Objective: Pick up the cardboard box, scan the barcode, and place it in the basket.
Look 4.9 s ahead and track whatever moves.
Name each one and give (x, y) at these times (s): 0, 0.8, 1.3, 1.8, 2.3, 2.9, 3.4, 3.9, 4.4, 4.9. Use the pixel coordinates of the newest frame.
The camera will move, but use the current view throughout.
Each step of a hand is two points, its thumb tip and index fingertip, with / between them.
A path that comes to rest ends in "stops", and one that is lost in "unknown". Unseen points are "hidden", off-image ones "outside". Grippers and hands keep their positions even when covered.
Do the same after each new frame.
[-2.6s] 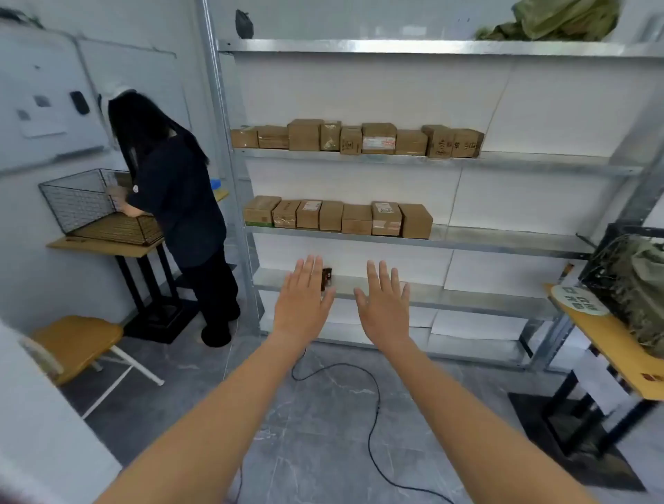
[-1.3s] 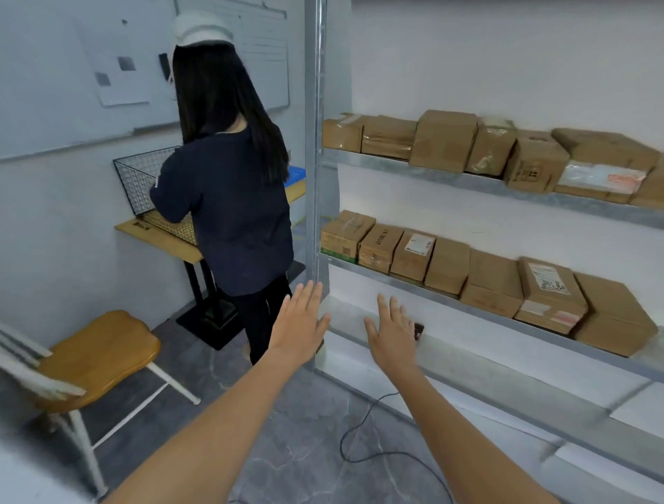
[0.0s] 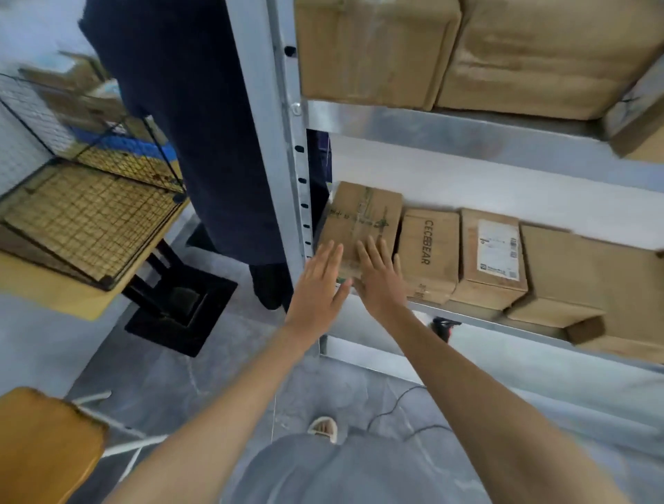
cardboard box with green print: (360, 223) (357, 250) (351, 286) (350, 295) (351, 294) (364, 275) (367, 278) (372, 275) (374, 272) (379, 288)
left hand: (348, 276)/(337, 243) (334, 286)/(316, 257) (320, 287)/(312, 280) (327, 296)/(310, 284) (337, 297)/(310, 276) (334, 279)/(312, 258) (362, 282)/(332, 248) (360, 275)/(339, 239) (330, 266)/(325, 244) (340, 281)/(331, 261)
right hand: (352, 272)/(362, 238) (351, 279)/(374, 256) (363, 294)/(397, 280) (358, 314)/(390, 285) (373, 314)/(396, 280) (382, 288)/(413, 260) (388, 287)/(417, 266) (410, 280)/(403, 260) (379, 280)/(417, 252) (377, 294)/(423, 261)

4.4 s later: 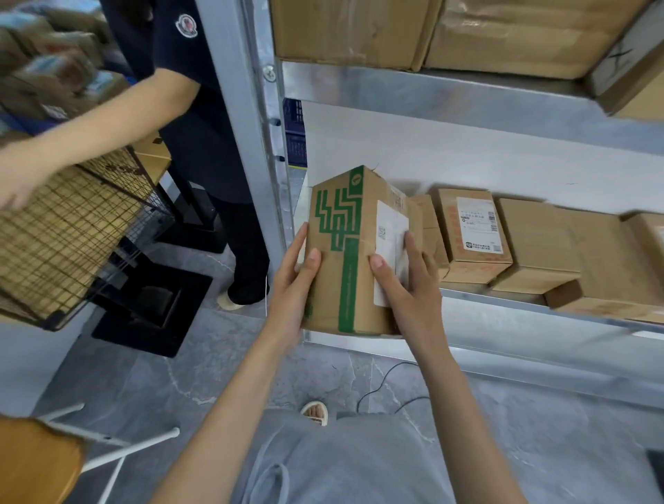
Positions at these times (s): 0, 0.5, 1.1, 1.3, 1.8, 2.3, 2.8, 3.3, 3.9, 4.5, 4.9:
cardboard box with green print: (360, 253) (364, 268) (356, 282) (373, 299) (431, 370) (495, 413) (489, 389) (483, 383) (488, 385) (576, 418) outside
black handheld barcode scanner: (426, 312) (426, 312) (426, 312) (426, 312) (426, 312) (426, 312) (426, 312) (430, 306) (429, 318) (500, 369) (596, 450)
left hand: (318, 249)/(310, 227) (330, 264)/(316, 244) (319, 273)/(324, 273) (334, 288)/(346, 289) (386, 376)/(374, 359) (457, 405)/(446, 396) (439, 360)/(425, 350) (439, 328)/(420, 303) (434, 328)/(424, 298) (503, 380)/(495, 331) (584, 451)/(617, 406)
right hand: (373, 259)/(405, 229) (369, 274)/(412, 237) (386, 284)/(417, 247) (402, 305)/(430, 271) (482, 379)/(486, 322) (539, 419)/(541, 378) (508, 391)/(522, 369) (502, 388)/(514, 371) (505, 390)/(521, 373) (599, 426)/(615, 395) outside

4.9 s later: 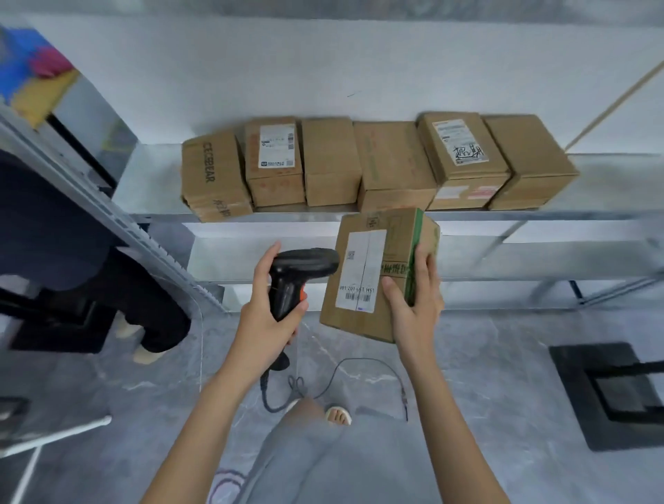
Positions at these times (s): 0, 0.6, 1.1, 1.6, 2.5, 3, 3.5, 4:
cardboard box with green print: (378, 273) (407, 292) (410, 302) (409, 304) (399, 300) (396, 294) (391, 282) (398, 279)
black handheld barcode scanner: (292, 289) (303, 341) (303, 354) (291, 358) (270, 357) (275, 348) (284, 333) (294, 302)
left hand: (303, 298)/(280, 242) (313, 346)/(300, 287) (312, 356)/(297, 299) (300, 360)/(286, 301) (282, 358)/(263, 301) (288, 354)/(269, 294) (294, 341)/(276, 283) (302, 315)/(284, 256)
right hand: (387, 279)/(421, 243) (400, 301)/(442, 267) (406, 313)/(448, 279) (407, 315)/(446, 281) (396, 310)/(437, 277) (393, 304)/(432, 270) (389, 290)/(427, 256) (399, 288)/(440, 255)

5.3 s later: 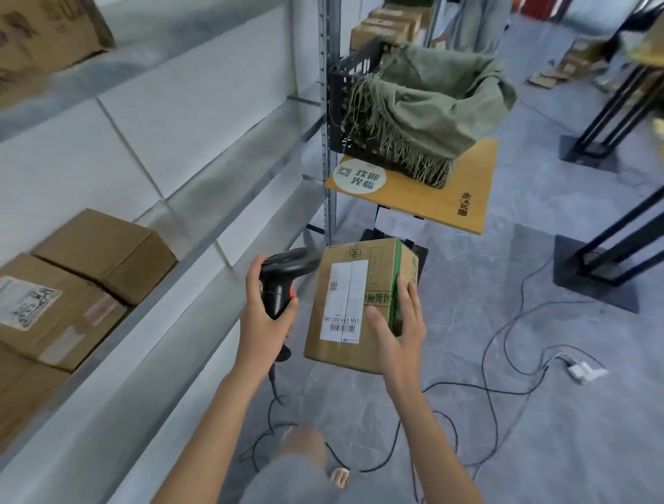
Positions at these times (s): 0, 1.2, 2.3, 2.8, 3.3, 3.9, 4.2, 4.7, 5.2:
cardboard box with green print: (360, 304) (436, 77) (444, 84) (453, 109) (458, 112) (457, 106) (458, 115) (454, 103) (465, 72)
black handheld barcode scanner: (279, 287) (369, 66) (397, 38) (407, 47) (413, 50) (415, 49) (416, 49) (406, 28) (369, 33)
left hand: (293, 296)/(267, 252) (374, 82)/(366, 32) (402, 47)/(396, 17) (410, 58)/(408, 26) (416, 62)/(412, 29) (418, 61)/(413, 30) (419, 61)/(413, 31) (409, 38)/(401, 8) (370, 50)/(363, 5)
right hand: (370, 309)/(400, 274) (447, 79)/(480, 57) (431, 80)/(445, 68) (436, 108)/(448, 98) (441, 112)/(452, 100) (437, 101)/(453, 89) (446, 105)/(460, 95) (442, 90)/(459, 84) (405, 49)/(408, 36)

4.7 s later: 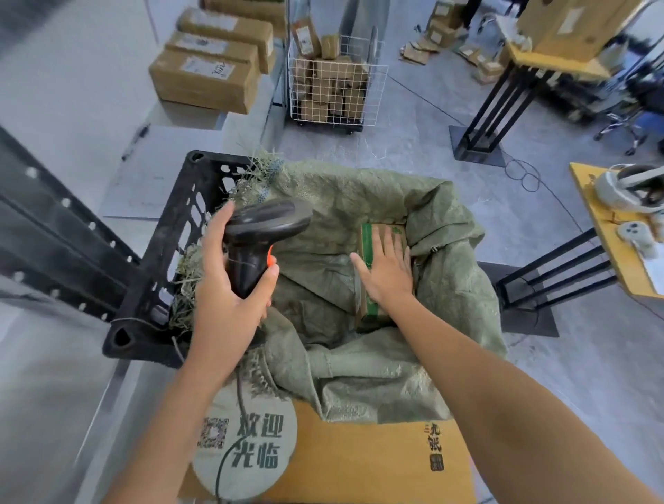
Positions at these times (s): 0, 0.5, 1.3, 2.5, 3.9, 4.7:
cardboard box with green print: (382, 272) (420, 318) hidden hidden hidden hidden
black handheld barcode scanner: (256, 246) outside hidden hidden hidden hidden
left hand: (273, 264)/(227, 198) outside unknown
right hand: (355, 251)/(379, 226) (271, 310)/(270, 255) unknown

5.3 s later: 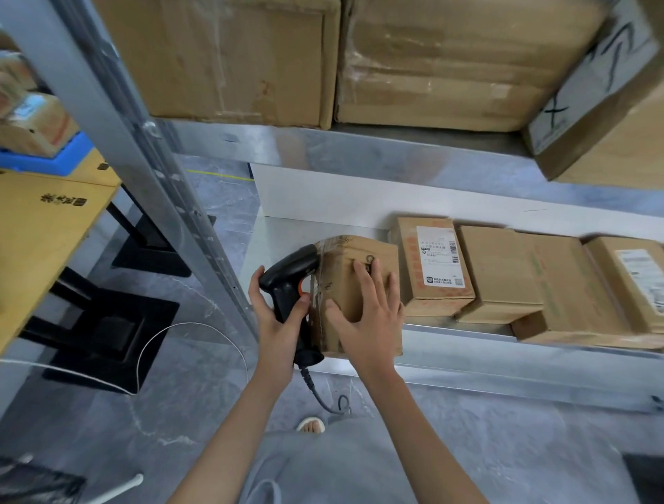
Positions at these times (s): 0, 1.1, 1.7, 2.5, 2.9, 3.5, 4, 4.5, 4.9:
black handheld barcode scanner: (289, 288) (291, 290) (297, 304) (302, 293) (301, 275) (292, 263) (318, 292) (320, 292) (314, 290)
brown CECEBEAR cardboard box: (356, 295) (352, 298) (361, 309) (361, 306) (359, 290) (365, 265) (395, 234) stops
left hand: (307, 296)/(267, 266) (313, 300)/(266, 267) (319, 311)/(279, 275) (327, 300)/(281, 262) (326, 286)/(279, 243) (311, 276)/(268, 235) (330, 310)/(307, 254) (331, 311)/(310, 253) (325, 311)/(304, 252)
right hand: (326, 298)/(355, 259) (314, 322)/(383, 266) (331, 334)/(396, 285) (375, 322)/(411, 275) (361, 325)/(399, 272) (354, 307)/(414, 248) (365, 273)/(433, 226) (365, 277)/(429, 231) (366, 279)/(430, 231)

